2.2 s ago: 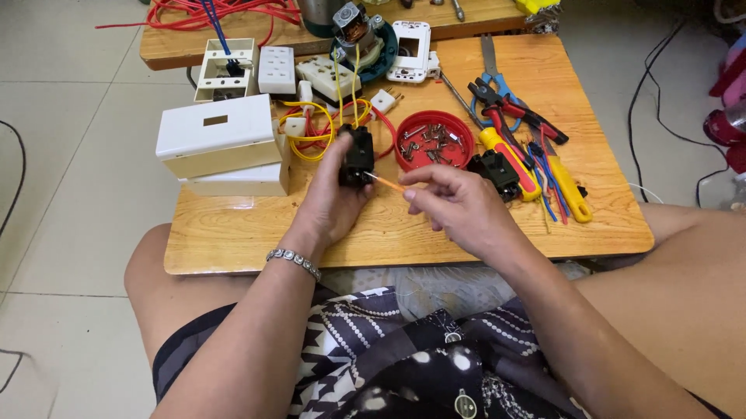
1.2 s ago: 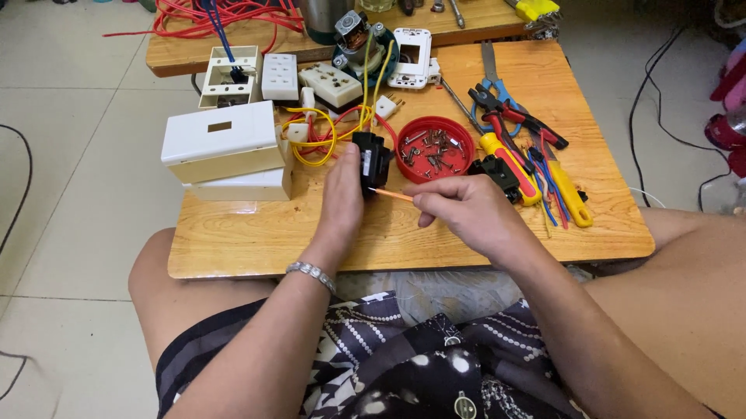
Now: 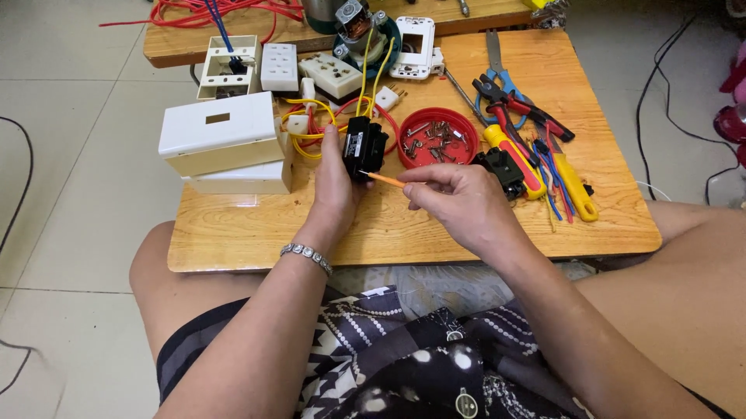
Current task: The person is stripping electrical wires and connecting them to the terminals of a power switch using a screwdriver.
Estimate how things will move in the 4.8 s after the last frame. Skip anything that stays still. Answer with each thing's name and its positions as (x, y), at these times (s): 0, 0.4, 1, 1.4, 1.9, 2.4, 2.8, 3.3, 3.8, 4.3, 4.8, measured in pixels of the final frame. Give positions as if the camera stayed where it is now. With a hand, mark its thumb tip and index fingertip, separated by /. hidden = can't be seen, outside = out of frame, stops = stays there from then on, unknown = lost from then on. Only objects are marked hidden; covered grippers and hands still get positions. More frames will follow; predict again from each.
black power switch with yellow wires: (364, 148) (376, 149) (379, 151) (379, 151) (378, 152) (377, 151) (378, 151) (377, 150) (372, 149) (359, 147) (363, 148)
small orange tester screwdriver: (407, 186) (417, 190) (411, 205) (413, 197) (414, 196) (414, 197) (414, 197) (416, 196) stops
left hand: (332, 121)/(369, 137) (350, 132)/(376, 150) (360, 139)/(380, 158) (358, 140)/(375, 145) (360, 144)/(372, 133) (357, 138)/(371, 129) (360, 140)/(372, 130) (357, 141)/(369, 131) (346, 126)/(369, 123) (325, 122)/(359, 142) (333, 123)/(366, 146)
right hand: (410, 194)/(399, 178) (417, 194)/(409, 179) (409, 195)/(401, 205) (409, 198)/(396, 186) (412, 206)/(405, 194) (415, 203)/(405, 190) (419, 197)/(407, 190) (415, 203)/(407, 187) (417, 197)/(404, 178) (416, 193)/(407, 175) (412, 195)/(404, 182)

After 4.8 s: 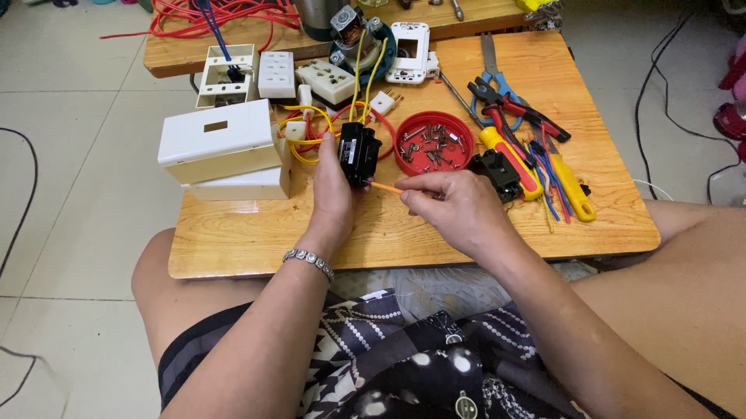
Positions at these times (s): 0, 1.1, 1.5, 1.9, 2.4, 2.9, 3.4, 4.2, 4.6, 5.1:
black power switch with yellow wires: (358, 152) (366, 155) (367, 154) (368, 155) (368, 155) (367, 154) (368, 154) (368, 154) (341, 149) (353, 149)
small orange tester screwdriver: (408, 193) (409, 193) (408, 191) (410, 195) (411, 191) (411, 192) (409, 199) (412, 194) (428, 189) (426, 192)
left hand: (327, 128)/(362, 150) (343, 133)/(365, 155) (345, 136)/(368, 159) (346, 137)/(369, 159) (344, 138)/(368, 160) (345, 137)/(368, 157) (344, 136)/(367, 158) (346, 136)/(366, 157) (319, 138)/(349, 137) (330, 133)/(360, 132)
right hand: (406, 198)/(399, 184) (405, 203)/(397, 191) (406, 200)/(397, 191) (409, 209)/(401, 197) (409, 202)/(400, 184) (401, 202)/(398, 183) (407, 206)/(399, 203) (410, 206)/(400, 185) (429, 204)/(423, 188) (425, 197)/(422, 184)

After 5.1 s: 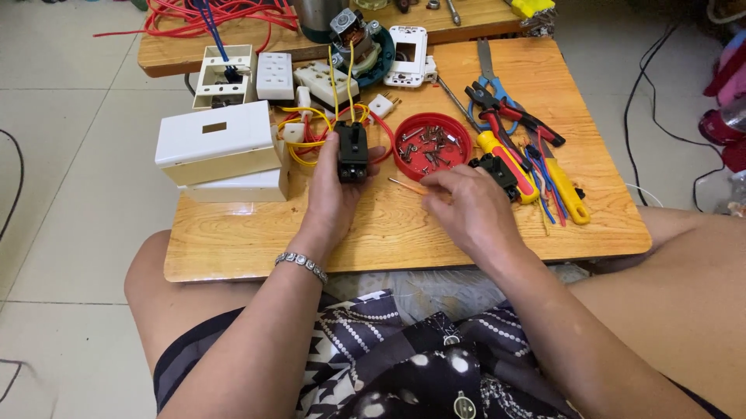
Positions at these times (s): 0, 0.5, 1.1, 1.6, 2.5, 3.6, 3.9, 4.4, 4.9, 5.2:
large yellow and red screwdriver: (488, 142) (490, 142) (475, 122) stops
black power switch without wires: (495, 176) (492, 183) (460, 189) stops
short blue wire piece: hidden hidden hidden (504, 169) (497, 183) stops
bunch of short yellow wire pieces: hidden hidden hidden hidden (521, 168) (515, 188) stops
left hand: (330, 135)/(359, 135) (357, 143)/(361, 143) (355, 143)/(360, 148) (359, 144)/(363, 148) (358, 137)/(366, 137) stops
right hand: (425, 200)/(421, 187) (501, 160)/(531, 165) (508, 152)/(509, 136) (502, 178)/(508, 176) (528, 179)/(535, 191) (535, 185)/(529, 186) (546, 183)/(537, 182) (515, 164)/(526, 160) (541, 171)/(538, 169) (518, 175)/(535, 182)

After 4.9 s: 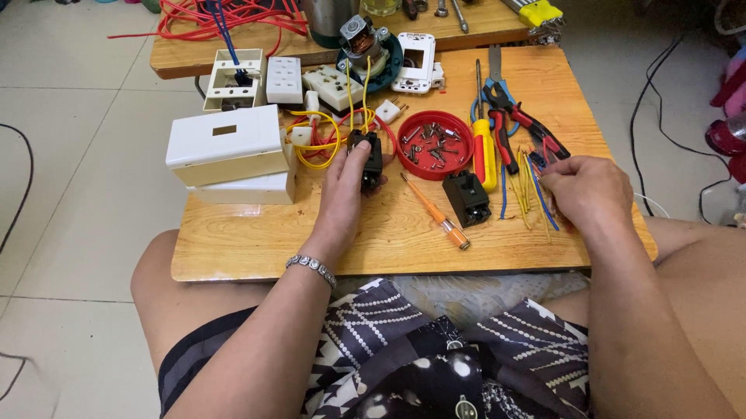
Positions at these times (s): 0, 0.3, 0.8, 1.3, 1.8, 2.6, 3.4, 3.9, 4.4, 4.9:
long yellow wire piece: (543, 209) (543, 209) (543, 209) (546, 194) (551, 193) (433, 216) (433, 232) (430, 234) (410, 237) (400, 237)
blue wire piece: (542, 196) (542, 196) (542, 196) (548, 195) (547, 189) (420, 205) (403, 190) stops
left hand: (365, 143)/(361, 141) (366, 144)/(375, 145) (366, 140)/(351, 141) (366, 140)/(347, 143) (368, 141)/(376, 144) (342, 140)/(365, 141) (347, 139)/(364, 145) (360, 139)/(361, 135) (346, 141)/(360, 142) (343, 140)/(361, 142)
right hand: (548, 179)/(545, 177) (525, 183)/(542, 191) (537, 183)/(542, 190) (541, 180)/(544, 191) (539, 174)/(540, 186) (423, 213)/(417, 199) (422, 221)/(422, 218) (421, 228)/(421, 221) (405, 230)/(403, 225) (394, 231)/(396, 227)

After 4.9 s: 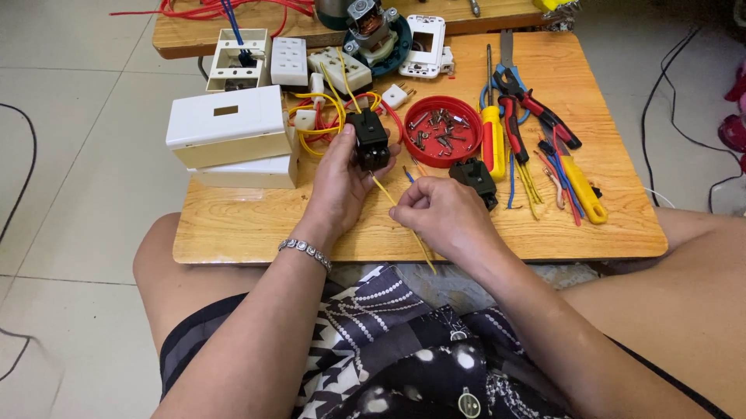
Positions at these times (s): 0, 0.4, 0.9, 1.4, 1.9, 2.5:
long yellow wire piece: (406, 222) (398, 220) (388, 223) (393, 223) (402, 219) (383, 217)
left hand: (349, 124)/(366, 127) (354, 124)/(366, 124) (357, 125)/(364, 121) (358, 125)/(358, 118) (365, 123)/(363, 116) (353, 124)/(355, 118)
right hand: (399, 218)/(401, 214) (395, 215)/(394, 213) (383, 209)/(379, 211) (382, 195)/(375, 206) (378, 190)/(381, 198) (370, 182)/(367, 186)

